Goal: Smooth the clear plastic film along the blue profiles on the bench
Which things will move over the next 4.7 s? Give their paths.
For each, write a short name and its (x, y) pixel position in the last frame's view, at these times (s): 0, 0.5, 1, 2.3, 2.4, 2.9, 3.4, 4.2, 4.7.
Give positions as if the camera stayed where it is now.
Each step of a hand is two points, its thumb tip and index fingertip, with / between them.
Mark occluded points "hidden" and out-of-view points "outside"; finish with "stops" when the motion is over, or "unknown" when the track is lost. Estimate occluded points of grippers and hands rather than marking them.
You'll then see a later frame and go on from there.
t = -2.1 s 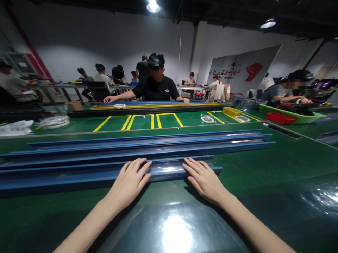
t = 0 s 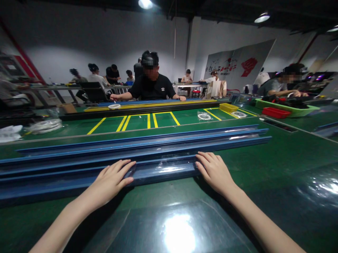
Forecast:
long blue channel profile lined with clear film: (106, 180) (106, 180) (106, 180) (106, 180) (106, 180) (106, 180) (106, 180) (106, 180) (120, 174)
left hand: (131, 176)/(134, 163) (144, 176)/(146, 162) (124, 176)/(127, 164) (143, 177)/(143, 162) (141, 177)/(142, 162) (122, 175)/(126, 163) (158, 184)/(162, 171) (188, 178)/(194, 167) (185, 176)/(187, 167)
right hand: (197, 163)/(195, 157) (188, 171)/(186, 161) (196, 164)/(194, 159) (190, 173)/(188, 161) (190, 173)/(187, 161) (190, 172)/(187, 161) (218, 147)/(215, 149) (211, 150)/(213, 160) (210, 156)/(214, 162)

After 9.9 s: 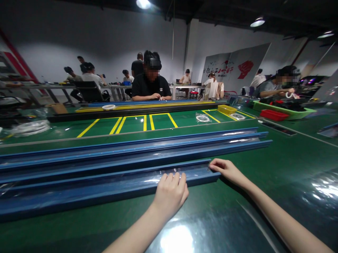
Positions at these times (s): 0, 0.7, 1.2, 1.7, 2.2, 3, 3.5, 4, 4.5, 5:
left hand: (184, 183)/(184, 176) (183, 183)/(184, 176) (183, 183)/(184, 177) (183, 183)/(184, 177) (184, 183)/(184, 178) (183, 184)/(181, 176) (183, 183)/(181, 177) (183, 184)/(180, 182) stops
right hand: (210, 166)/(211, 170) (209, 166)/(211, 170) (209, 166)/(211, 170) (208, 166)/(210, 170) (208, 166)/(211, 170) (210, 167)/(211, 170) (209, 166)/(211, 170) (209, 166)/(211, 170) (208, 171)/(209, 171) (203, 179)/(207, 178)

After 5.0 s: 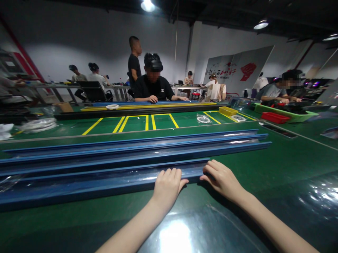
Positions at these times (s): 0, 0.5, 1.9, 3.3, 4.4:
long blue channel profile lined with clear film: (104, 185) (104, 185) (130, 181) stops
left hand: (186, 180)/(178, 179) (184, 180)/(179, 177) (183, 179)/(179, 175) (183, 179)/(179, 175) (184, 179)/(184, 170)
right hand: (201, 176)/(205, 176) (202, 174)/(206, 175) (210, 175)/(210, 173) (209, 172)/(213, 175) (201, 170)/(203, 173)

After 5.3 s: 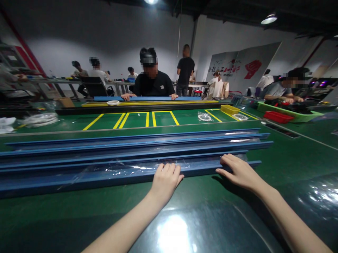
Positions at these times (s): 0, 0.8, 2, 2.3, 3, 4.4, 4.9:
long blue channel profile lined with clear film: (148, 172) (151, 173) (151, 172) (151, 172) (153, 173) (169, 170) (170, 170)
left hand: (181, 175)/(178, 170) (182, 176)/(177, 173) (182, 174)/(176, 172) (182, 174)/(178, 169) (182, 175)/(179, 164) (183, 175)/(174, 175) (183, 174)/(173, 175)
right hand: (217, 169)/(222, 168) (210, 168)/(212, 171) (209, 168)/(212, 171) (209, 168)/(213, 172) (216, 168)/(217, 172) (228, 166)/(230, 168) (228, 166)/(230, 168)

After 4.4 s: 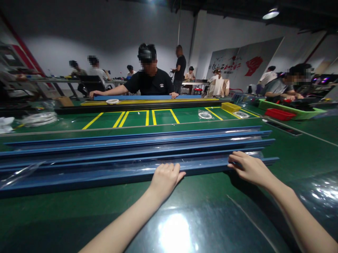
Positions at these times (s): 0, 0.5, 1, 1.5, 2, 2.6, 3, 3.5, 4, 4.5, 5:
long blue channel profile lined with clear film: (170, 169) (171, 168) (171, 168) (172, 168) (173, 168) (200, 162) (203, 162) stops
left hand: (184, 173)/(175, 173) (184, 173)/(174, 174) (183, 173)/(175, 172) (183, 172)/(176, 172) (181, 172)/(181, 168) (180, 172)/(177, 164) (180, 173)/(176, 168) (180, 173)/(176, 168) (180, 172)/(175, 169) stops
right hand: (230, 164)/(232, 166) (230, 164)/(232, 166) (226, 166)/(229, 165) (202, 172)/(199, 167) (205, 167)/(203, 169) (230, 163)/(227, 164) (226, 165)/(222, 161) (207, 168)/(204, 166) (207, 169)/(201, 162) stops

